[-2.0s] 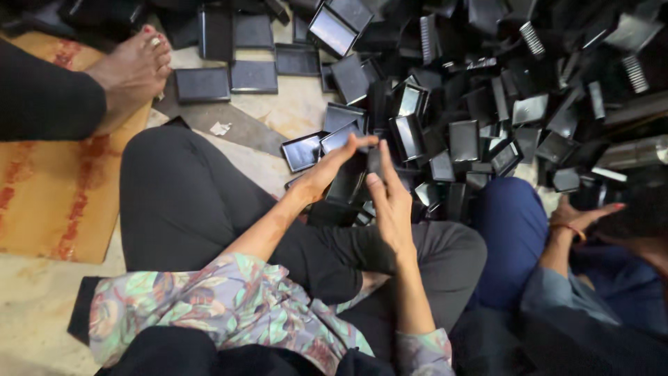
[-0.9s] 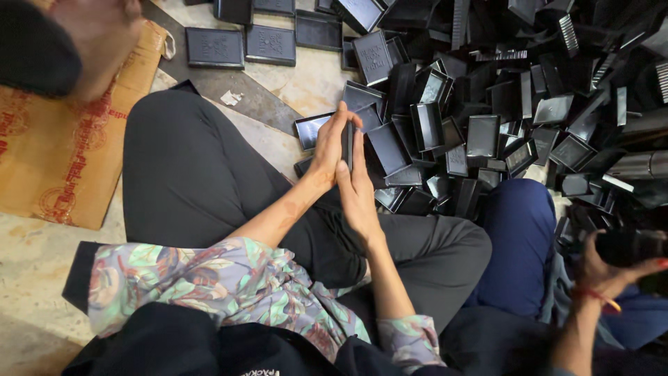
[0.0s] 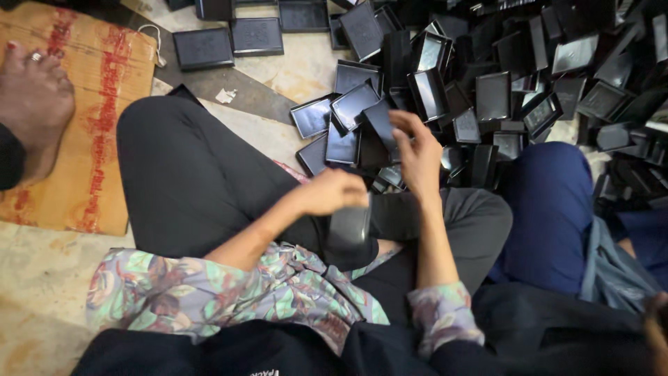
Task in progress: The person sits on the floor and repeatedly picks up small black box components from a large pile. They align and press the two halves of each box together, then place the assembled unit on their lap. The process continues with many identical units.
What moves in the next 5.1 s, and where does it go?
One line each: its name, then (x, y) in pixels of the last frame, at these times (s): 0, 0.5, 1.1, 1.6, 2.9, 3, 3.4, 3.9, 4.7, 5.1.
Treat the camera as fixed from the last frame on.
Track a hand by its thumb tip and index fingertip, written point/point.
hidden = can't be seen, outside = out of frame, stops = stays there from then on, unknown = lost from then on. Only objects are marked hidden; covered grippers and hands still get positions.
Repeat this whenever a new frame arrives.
black plastic box: (349, 226) (348, 255) stops
black plastic box: (382, 127) (384, 126) (437, 119) (444, 128) (362, 132) (358, 132) (393, 125) (321, 236) (319, 248) (319, 248)
black plastic box half: (313, 116) (313, 116) (313, 116) (296, 104) (354, 129) (349, 129) hidden hidden hidden hidden
black plastic box: (355, 106) (355, 106) (355, 106) (355, 106) (355, 106) (355, 106) (355, 106) (357, 106) (345, 123) (344, 120)
left hand: (365, 202)/(363, 197) (348, 133)/(348, 126) (314, 86)/(315, 79) (275, 92)/(277, 85) (325, 95)/(345, 99) (312, 88)/(335, 97) (336, 104)/(342, 91) (322, 204)/(321, 193) (331, 134)/(326, 112) (307, 134)/(307, 120)
right hand: (389, 137)/(392, 115) (388, 135)/(400, 104) (420, 124)/(444, 95) (418, 128)/(444, 99) (340, 129)/(354, 102) (331, 140)/(348, 104) (371, 133)/(388, 109) (378, 134)/(373, 107) (367, 111)/(372, 98) (319, 139)/(341, 97)

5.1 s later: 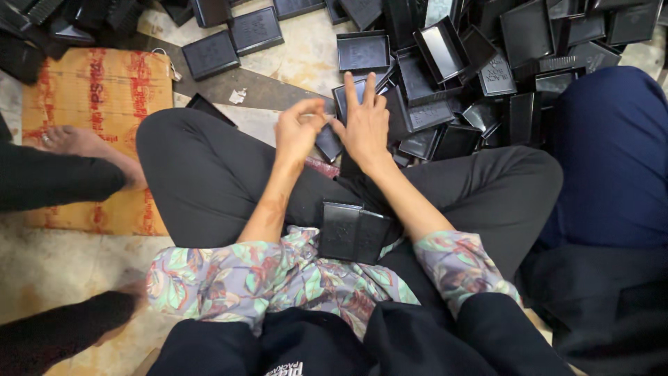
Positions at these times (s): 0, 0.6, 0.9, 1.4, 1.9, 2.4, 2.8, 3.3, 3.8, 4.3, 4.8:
black plastic box: (357, 96) (324, 109) (325, 101) (349, 88) (385, 240) (372, 243) stops
black plastic box: (443, 50) (443, 50) (443, 50) (443, 50) (439, 46) (448, 56) (410, 68) (337, 105) (332, 96) (338, 93) (337, 83)
black plastic box half: hidden hidden hidden (335, 134) (335, 134) (353, 123) (330, 102) (325, 108) (324, 100) hidden hidden
left hand: (324, 118)/(323, 104) (299, 80)/(320, 70) (310, 86)/(331, 74) (324, 84)/(332, 70) (415, 218)/(409, 207) (351, 134)/(360, 96) (339, 107)/(322, 71) (317, 65)/(339, 67) (304, 59)/(334, 59) (317, 63)/(341, 60) (318, 69)/(342, 63)
right hand: (336, 121)/(351, 72) (327, 106)/(335, 70) (323, 105)/(333, 69) (365, 99)/(377, 73) (431, 70)/(437, 46) (457, 68)/(483, 23) (429, 79)/(444, 32) (339, 100)/(352, 84) (339, 104)/(346, 73) (348, 102)/(343, 73) (346, 104)/(346, 71)

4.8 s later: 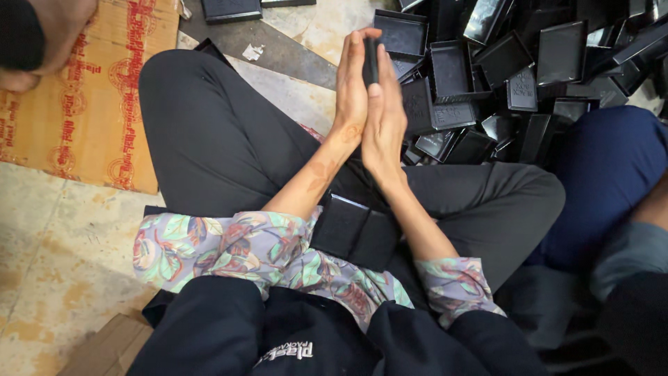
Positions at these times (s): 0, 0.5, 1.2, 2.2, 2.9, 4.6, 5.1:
black plastic box: (339, 227) (339, 227) (338, 230) (374, 210) hidden hidden hidden
black plastic box: (376, 240) (376, 240) (376, 240) (384, 211) hidden hidden hidden
black plastic box: (371, 63) (395, 59) (390, 238) (390, 194) hidden hidden hidden
black plastic box: hidden hidden hidden hidden (386, 140) (349, 136) (360, 148)
left hand: (351, 42)/(376, 42) (374, 43)/(380, 26) (340, 222)/(341, 192) (394, 140)/(389, 126) (346, 118)/(360, 113) (361, 104)/(361, 101) (372, 124)/(373, 121)
right hand: (377, 87)/(383, 52) (415, 79)/(424, 48) (402, 232)/(396, 211) (422, 215)/(405, 157) outside (411, 7)/(420, 5) unknown

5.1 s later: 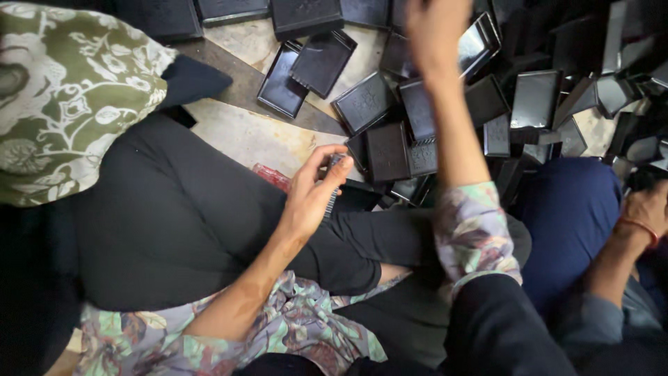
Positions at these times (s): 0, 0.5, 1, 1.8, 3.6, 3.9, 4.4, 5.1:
black plastic box: (332, 183) (320, 169) (327, 176) (312, 157) (372, 270) (360, 271) stops
black plastic box: (323, 64) (323, 64) (323, 64) (323, 64) (323, 64) (318, 46) (323, 167) (309, 169)
left hand: (347, 161)/(346, 152) (322, 136)/(330, 123) (305, 124)/(334, 123) (307, 122)/(331, 116) (402, 250)/(394, 239) (381, 212)/(383, 203) (321, 114)/(344, 100) (303, 119)/(327, 107)

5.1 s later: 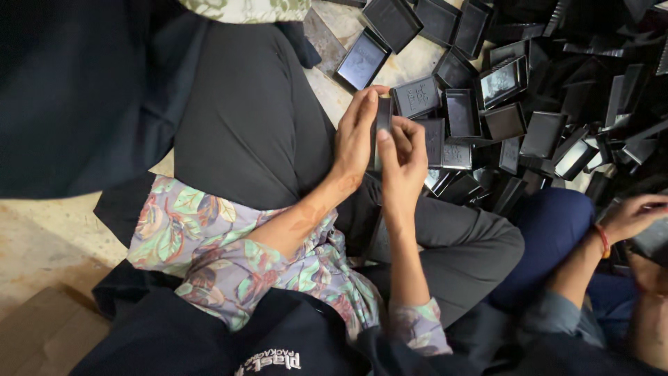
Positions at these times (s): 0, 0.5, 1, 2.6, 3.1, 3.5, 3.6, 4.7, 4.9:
black plastic box: (382, 131) (386, 128) (428, 140) (418, 237) stops
black plastic box: hidden hidden hidden hidden (377, 145) (377, 143) (373, 138) (372, 128) (376, 133)
left hand: (373, 97)/(390, 96) (370, 98)/(388, 95) (398, 123)/(405, 108) (415, 172)/(406, 169) (383, 112)/(386, 106) (364, 111)/(380, 111) (358, 105)/(373, 106) (354, 97)/(376, 102) (359, 98)/(383, 105)
right hand: (389, 130)/(398, 118) (383, 135)/(393, 118) (424, 169)/(436, 146) unknown

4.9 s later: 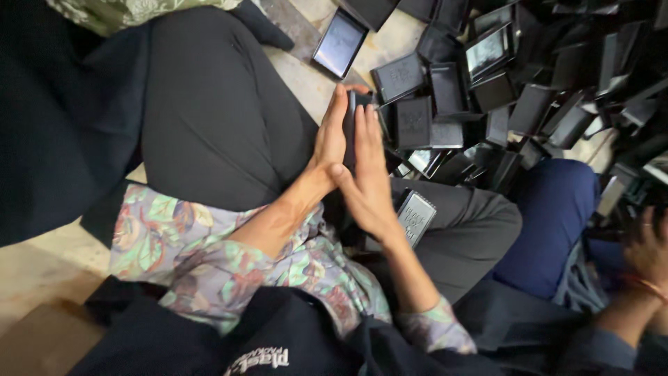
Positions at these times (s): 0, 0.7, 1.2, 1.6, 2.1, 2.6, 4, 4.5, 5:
black plastic box: (377, 225) (377, 225) (377, 225) (375, 225) (405, 158) hidden hidden hidden hidden
black plastic box: (414, 217) (414, 217) (414, 217) (387, 221) (411, 143) hidden hidden hidden hidden
black plastic box: (357, 120) (389, 133) (430, 191) (413, 219) (431, 86) hidden hidden hidden hidden
black plastic box half: hidden hidden (351, 110) (351, 110) (351, 110) (351, 110) (339, 128) (343, 125) (343, 108)
left hand: (337, 85)/(364, 89) (380, 96)/(394, 84) (395, 186)/(397, 160) (385, 202)/(389, 185) (396, 99)/(400, 95) (380, 112)/(387, 106) (331, 88)/(345, 83) (330, 79)/(345, 75) (330, 73)/(346, 64)
right hand: (335, 163)/(362, 110) (393, 154)/(411, 140) (429, 201)/(431, 193) (405, 228)/(432, 190) (434, 136)/(471, 44) (258, 192)/(282, 101) unknown

